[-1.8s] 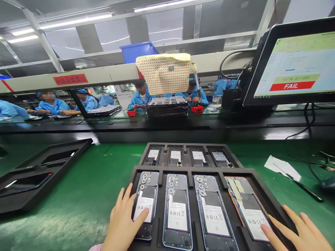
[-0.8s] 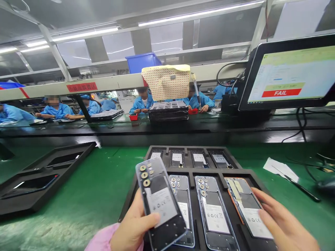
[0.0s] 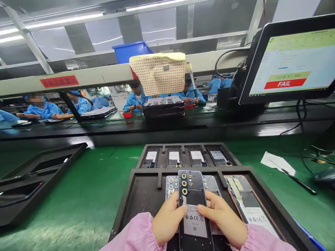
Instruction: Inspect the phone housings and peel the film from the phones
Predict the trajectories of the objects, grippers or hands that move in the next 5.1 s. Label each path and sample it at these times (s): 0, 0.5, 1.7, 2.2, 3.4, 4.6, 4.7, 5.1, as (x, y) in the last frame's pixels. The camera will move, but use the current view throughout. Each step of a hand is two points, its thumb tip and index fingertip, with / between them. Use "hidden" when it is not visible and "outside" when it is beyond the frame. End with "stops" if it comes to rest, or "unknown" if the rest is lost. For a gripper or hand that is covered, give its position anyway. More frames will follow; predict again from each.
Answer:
blue phone with exposed back: (194, 211) (198, 208) (215, 190) (211, 189) (195, 213) (227, 180) (226, 182) (223, 183)
blue phone with exposed back: (172, 187) (172, 187) (172, 187) (172, 187) (172, 187) (172, 187) (172, 187) (180, 222)
left hand: (190, 209)/(192, 195) (185, 205)/(189, 200) (200, 218)/(195, 220) (195, 213)/(200, 215) (86, 241)/(83, 230) unknown
right hand: (198, 207)/(191, 198) (201, 198)/(196, 191) (209, 200)/(216, 178) (212, 189)/(213, 186) (200, 214)/(197, 199) (227, 184)/(228, 169) (225, 184)/(226, 170) (223, 185)/(224, 171)

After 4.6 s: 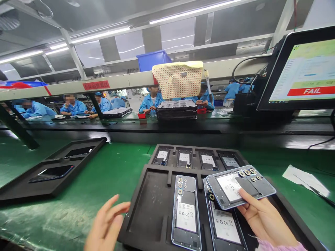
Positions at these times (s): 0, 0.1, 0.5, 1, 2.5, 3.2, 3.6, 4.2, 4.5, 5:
blue phone with exposed back: (240, 186) (239, 188) (235, 188) (235, 188) (183, 205) (186, 209) (185, 209) (183, 205) stops
blue phone with exposed back: (186, 211) (186, 211) (190, 212) (187, 204) (169, 199) (185, 173) (184, 172) (180, 172) stops
blue phone with exposed back: (225, 223) (225, 223) (225, 223) (225, 223) (225, 223) (225, 223) (222, 215) (219, 194) (220, 193) (223, 195)
right hand: (239, 188)/(242, 175) (237, 188)/(240, 176) (235, 189)/(237, 178) (235, 189)/(235, 180) unknown

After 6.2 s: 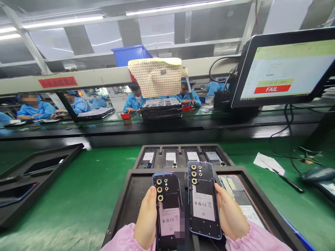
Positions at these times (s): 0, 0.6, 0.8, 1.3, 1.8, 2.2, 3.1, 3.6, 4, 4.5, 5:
blue phone with exposed back: (169, 211) (170, 211) (172, 211) (157, 209) (167, 171) (165, 176) stops
blue phone with exposed back: (164, 174) (165, 173) (166, 173) (160, 167) (165, 166) (164, 171) stops
blue phone with exposed back: (203, 199) (203, 200) (205, 201) (170, 207) (168, 213) (168, 219) (169, 217) (169, 206) (171, 208) stops
orange phone with tape strips: (241, 201) (241, 201) (241, 201) (241, 201) (241, 201) (241, 201) (254, 199) (203, 183) stops
left hand: (154, 185)/(162, 184) (157, 185)/(162, 183) (162, 184)/(166, 183) (157, 176)/(164, 180) (157, 176)/(166, 180) (163, 187)/(162, 180) (156, 185)/(164, 180) stops
right hand: (212, 181)/(204, 179) (211, 183)/(202, 180) (210, 182)/(204, 180) (177, 188)/(175, 181) (175, 188)/(183, 173) (204, 211)/(212, 185) (253, 192)/(249, 177) (203, 170)/(201, 164) (203, 172)/(201, 165) (203, 175)/(201, 168) (208, 166)/(197, 168)

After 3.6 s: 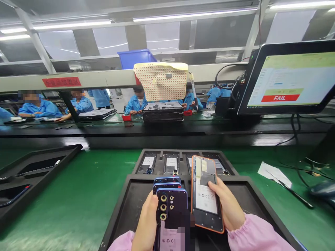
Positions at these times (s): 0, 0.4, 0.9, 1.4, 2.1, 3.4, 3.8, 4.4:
blue phone with exposed back: (172, 220) (172, 222) (172, 224) (172, 223) (171, 223) (171, 225) (172, 228) (154, 232)
orange phone with tape strips: (206, 193) (204, 192) (204, 194) (205, 194) (204, 195) (205, 197) (206, 220) (172, 226)
right hand: (207, 180)/(204, 172) (207, 182)/(204, 174) (207, 185)/(204, 177) (213, 175)/(201, 177) (212, 177)/(202, 177) (208, 180)/(204, 179) (211, 200)/(206, 185) (178, 213)/(183, 200)

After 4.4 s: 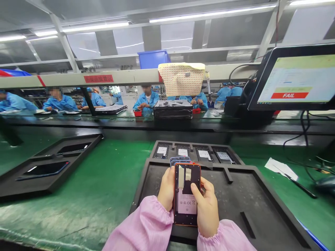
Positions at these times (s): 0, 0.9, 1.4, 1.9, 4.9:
blue phone with exposed back: (181, 162) (197, 151) (189, 148) (225, 203) hidden
blue phone with exposed back: (180, 158) (197, 146) (190, 144) (226, 195) hidden
blue phone with exposed back: (174, 195) (194, 158) (181, 156) (224, 209) hidden
orange phone with tape strips: (187, 195) (197, 177) (188, 183) (227, 217) hidden
black foam tray: (207, 204) (207, 204) (199, 209) (193, 213) (193, 213)
left hand: (174, 166)/(181, 170) (203, 181)/(195, 159) (196, 183)/(188, 158) (207, 218)/(214, 197) unknown
right hand: (193, 184)/(196, 177) (201, 203)/(198, 174) unknown

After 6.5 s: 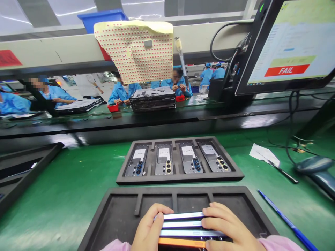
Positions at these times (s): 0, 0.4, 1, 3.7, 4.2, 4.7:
blue phone with exposed back: (183, 224) (181, 224) (183, 226) (193, 224) (193, 227) (190, 226)
blue phone with exposed back: (183, 215) (182, 216) (184, 217) (193, 216) (192, 218) (188, 217)
blue phone with exposed back: (187, 233) (184, 234) (183, 235) (194, 234) (194, 237) (191, 235)
orange phone with tape strips: (183, 243) (180, 243) (183, 245) (196, 245) (196, 247) (191, 246)
left hand: (165, 211)/(170, 217) (165, 212)/(170, 218) (165, 212)/(170, 219) (164, 211)/(169, 217) (159, 214)/(167, 219) (163, 218)/(167, 219)
right hand: outside/(209, 247) outside/(200, 247) (208, 249)/(198, 234) unknown

